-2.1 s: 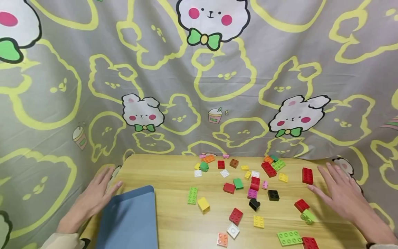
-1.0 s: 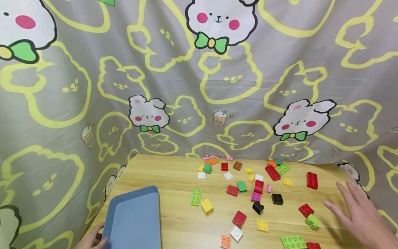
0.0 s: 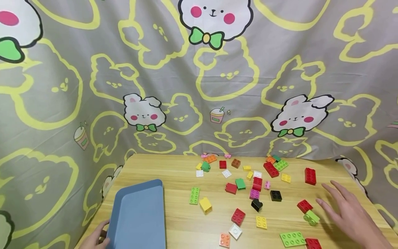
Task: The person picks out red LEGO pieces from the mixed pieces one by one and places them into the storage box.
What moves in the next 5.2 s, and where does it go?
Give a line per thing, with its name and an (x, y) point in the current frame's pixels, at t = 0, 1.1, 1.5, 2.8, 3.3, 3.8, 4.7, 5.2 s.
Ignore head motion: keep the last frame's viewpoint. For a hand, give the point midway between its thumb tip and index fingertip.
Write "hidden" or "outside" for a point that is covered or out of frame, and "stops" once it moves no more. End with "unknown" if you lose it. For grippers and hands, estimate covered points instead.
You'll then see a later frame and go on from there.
blue plastic tray: (138, 219) (157, 190) (163, 185) (171, 179) stops
red square LEGO brick: (305, 206) (305, 206) (305, 204) (296, 194) (256, 186) (218, 183) (181, 194) (180, 198)
left hand: (111, 231) (135, 191) (141, 185) (149, 184) stops
right hand: (322, 193) (303, 206) (302, 208) (294, 195) (254, 187) (214, 185) (178, 196) (179, 200)

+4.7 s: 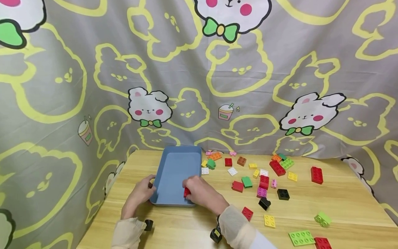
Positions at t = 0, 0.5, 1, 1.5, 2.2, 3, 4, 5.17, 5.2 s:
right hand: (185, 194) (186, 199) (181, 194) (198, 192) (233, 202) (243, 214) (247, 221) (242, 215) (242, 215)

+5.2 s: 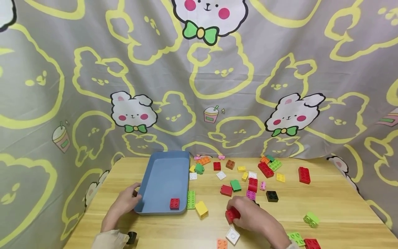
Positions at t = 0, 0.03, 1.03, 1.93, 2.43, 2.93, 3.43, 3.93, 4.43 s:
red LEGO brick with rounded end: (232, 215) (232, 214) (215, 196) (168, 195) (155, 200) (155, 204) stops
right hand: (230, 220) (230, 220) (212, 200) (166, 199) (153, 202) (153, 208) (148, 200) (171, 205) (209, 209)

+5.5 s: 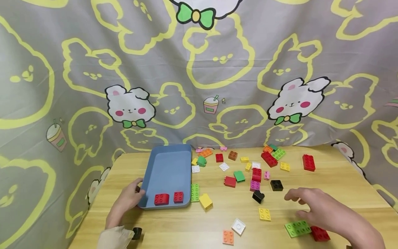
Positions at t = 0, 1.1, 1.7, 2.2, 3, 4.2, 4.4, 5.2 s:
red square LEGO brick: (320, 234) (315, 228) (317, 225) (310, 210) (262, 184) (185, 178) (183, 177) (178, 186)
right hand: (291, 211) (315, 233) (315, 232) (305, 213) (257, 189) (179, 183) (177, 182) (175, 185)

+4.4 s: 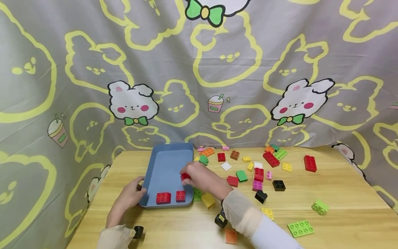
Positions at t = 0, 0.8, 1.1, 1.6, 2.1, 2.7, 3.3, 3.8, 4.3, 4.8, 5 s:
red square LEGO brick: (185, 176) (180, 185) stops
right hand: (181, 181) (178, 184) (176, 186) (178, 180) (204, 171) (225, 172) (228, 181) (230, 183) (232, 186) (230, 184) (228, 183)

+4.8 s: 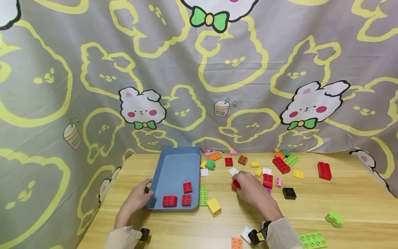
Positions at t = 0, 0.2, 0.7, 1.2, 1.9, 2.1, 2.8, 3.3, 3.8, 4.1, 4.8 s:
red narrow LEGO brick: (235, 185) (234, 185) (228, 185) (215, 182) (183, 182) (177, 183) (170, 187) (170, 188) stops
right hand: (236, 189) (234, 189) (226, 187) (213, 184) (182, 186) (175, 186) (170, 189) (171, 190) (173, 180) (186, 178) (230, 176)

